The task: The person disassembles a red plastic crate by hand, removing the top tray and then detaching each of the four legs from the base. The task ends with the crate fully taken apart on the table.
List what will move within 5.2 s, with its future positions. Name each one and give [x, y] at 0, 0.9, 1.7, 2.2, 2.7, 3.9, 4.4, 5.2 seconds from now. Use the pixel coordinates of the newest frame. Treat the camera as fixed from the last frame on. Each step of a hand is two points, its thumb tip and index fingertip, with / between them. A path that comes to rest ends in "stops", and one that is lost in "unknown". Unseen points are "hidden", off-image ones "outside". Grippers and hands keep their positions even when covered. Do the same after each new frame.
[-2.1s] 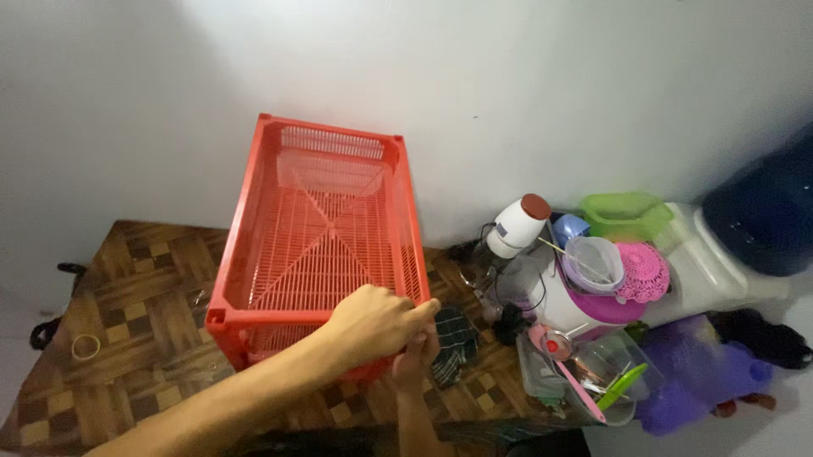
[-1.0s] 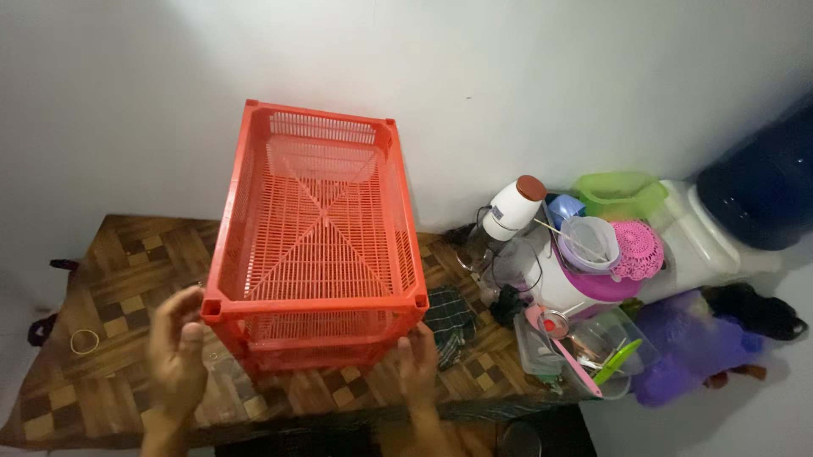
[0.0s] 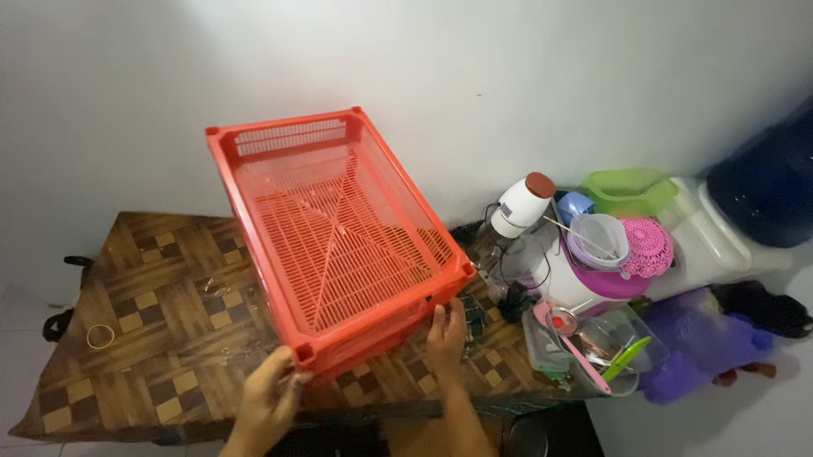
red plastic rack base with legs: [349, 340] [308, 327] [318, 322] [326, 324] [327, 322] [328, 330] [304, 323] [303, 325]
left hand: [305, 369]/[305, 356] [190, 138]/[208, 153] [162, 226]/[196, 242] [188, 290]/[202, 293] [184, 272]/[200, 263] [178, 280]/[202, 263] [177, 309]/[199, 287] [158, 222]/[182, 228]
right hand: [439, 307]/[442, 293] [369, 356]/[360, 332] [458, 325]/[430, 320] [482, 287]/[458, 285] [475, 285]/[456, 278] [467, 288]/[481, 273] [300, 307]/[303, 273] [300, 281]/[301, 275]

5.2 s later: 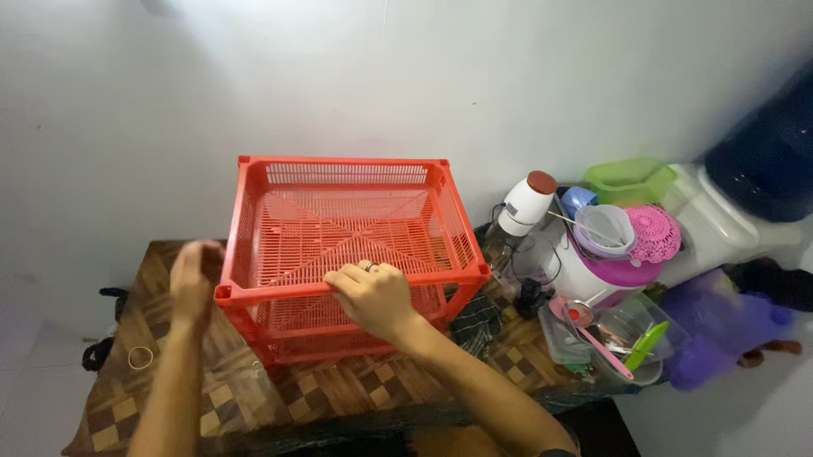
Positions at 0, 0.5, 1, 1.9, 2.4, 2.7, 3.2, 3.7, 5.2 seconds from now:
red plastic mesh tray: [351, 228] [350, 231] [353, 234] [319, 235] [216, 248] [132, 278] [64, 331] [111, 343] [163, 359]
red plastic rack base with legs: [333, 322] [341, 308] [341, 308] [341, 308] [341, 308] [341, 308] [341, 308] [341, 308] [296, 266]
left hand: [199, 247]/[219, 251] [219, 172]/[238, 166] [235, 155]/[254, 158] [169, 163]/[207, 162] outside/[4, 261] outside outside outside [61, 440]/outside
right hand: [326, 283]/[327, 277] [496, 284]/[498, 270] [489, 285]/[477, 265] [486, 247]/[472, 230] [376, 196]/[384, 172] [285, 184]/[300, 155] [200, 195]/[214, 167] [259, 268]/[237, 274] [236, 310]/[232, 290]

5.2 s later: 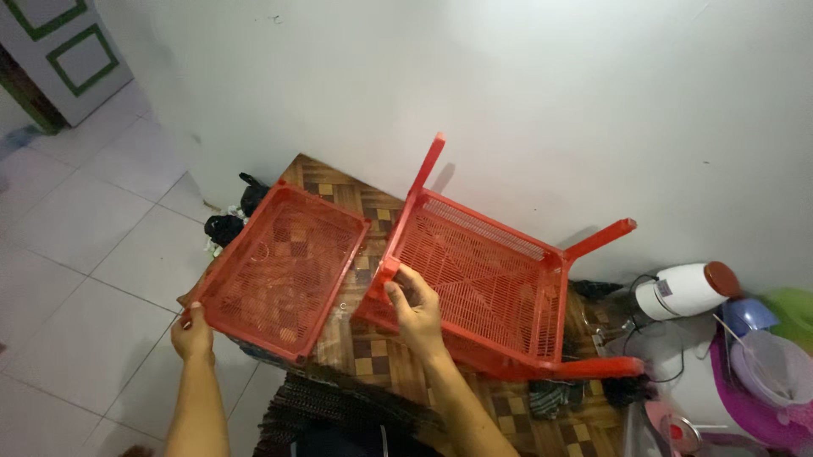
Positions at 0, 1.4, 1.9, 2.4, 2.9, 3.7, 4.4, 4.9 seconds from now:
red plastic rack base with legs: [475, 282] [480, 297] [471, 294] [485, 293] [483, 296] [500, 303] [497, 297] [489, 295]
left hand: [197, 300]/[193, 314] [341, 279]/[365, 288] [344, 284]/[358, 279] [562, 395]/[565, 361] [576, 397]/[572, 382] [582, 400]/[575, 386] [580, 403]/[573, 385] [584, 397]/[577, 381]
right hand: [388, 285]/[389, 262] [575, 391]/[570, 380] [566, 397]/[562, 387] [534, 394]/[530, 378] [534, 392]/[527, 384] [531, 398]/[543, 385] [564, 387]/[549, 366] [548, 379]/[538, 367]

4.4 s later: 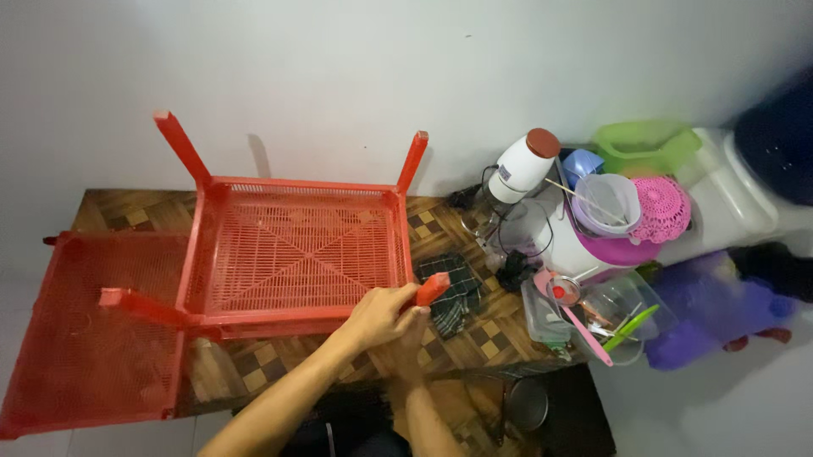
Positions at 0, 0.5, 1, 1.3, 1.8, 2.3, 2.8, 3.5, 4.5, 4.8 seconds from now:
red plastic rack base with legs: [300, 256] [297, 257] [299, 256] [296, 253] [286, 254] [305, 243] [304, 247] [312, 245] [312, 240] [317, 240]
left hand: [426, 312]/[417, 298] [424, 306]/[417, 293] [384, 321]/[382, 290] [261, 341]/[258, 335] [143, 335]/[172, 306] [206, 325]/[221, 300] [212, 329]/[221, 301] [219, 329]/[224, 309] [225, 332]/[226, 308] [215, 326]/[242, 303]
right hand: [426, 298]/[406, 287] [418, 295]/[405, 290] [411, 309]/[410, 293] [415, 321]/[419, 312] [259, 327]/[274, 310] [176, 322]/[197, 310] [177, 327]/[187, 306] [192, 326]/[199, 312] [203, 318]/[202, 295] [192, 319]/[199, 300]

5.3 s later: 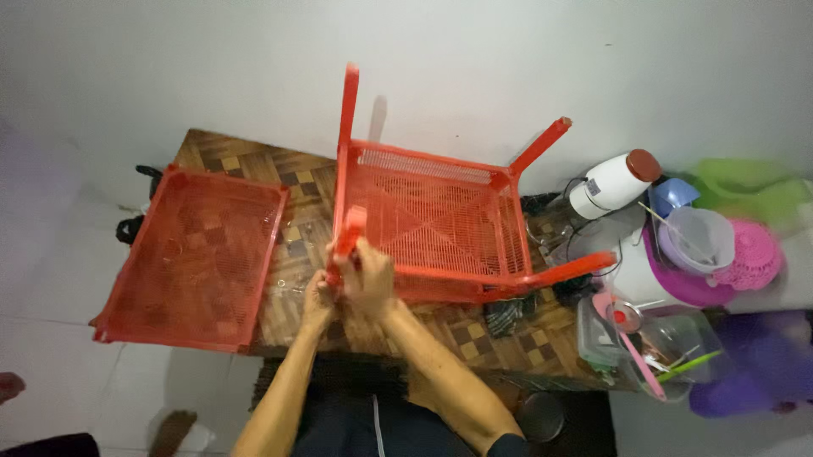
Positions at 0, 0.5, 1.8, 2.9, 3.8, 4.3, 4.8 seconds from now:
left hand: [324, 280]/[338, 277] [314, 272]/[336, 267] [321, 177]/[312, 170] [353, 289]/[336, 273] [346, 295]/[342, 267] [345, 292]/[349, 277] [342, 293]/[347, 278]
right hand: [338, 250]/[335, 243] [320, 268]/[329, 252] [366, 302]/[363, 294] [481, 322]/[492, 300] [421, 313]/[430, 308] [355, 277]/[354, 259] [343, 279]/[347, 258]

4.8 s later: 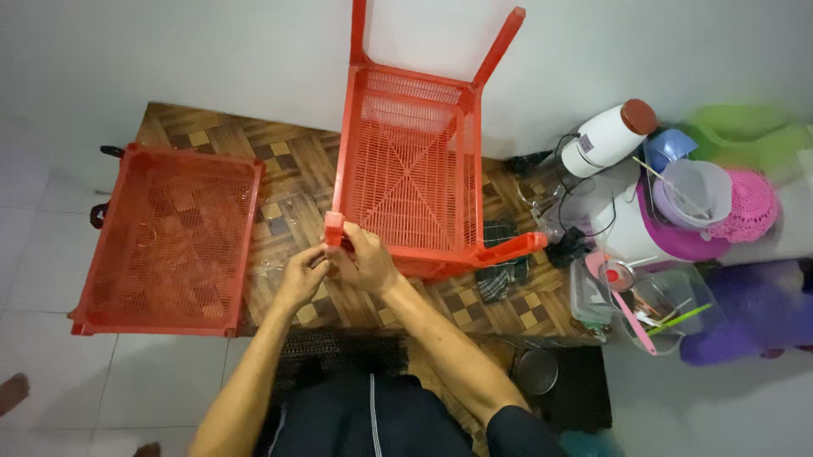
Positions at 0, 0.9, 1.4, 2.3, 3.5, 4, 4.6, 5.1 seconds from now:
red plastic rack base with legs: [409, 170] [412, 171] [410, 178] [415, 185] [404, 188] [391, 176] [404, 172] [403, 169]
left hand: [331, 261]/[335, 245] [335, 262]/[340, 244] [342, 273]/[344, 262] [316, 157]/[319, 148] [292, 106]/[281, 96] [266, 152]/[250, 142] [317, 221]/[294, 201] [309, 230]/[308, 207]
right hand: [327, 246]/[331, 223] [333, 235]/[338, 221] [328, 262]/[343, 236] [358, 285]/[371, 269] [435, 287]/[443, 269] [473, 260]/[481, 239] [511, 226]/[529, 201] [326, 271]/[328, 256]

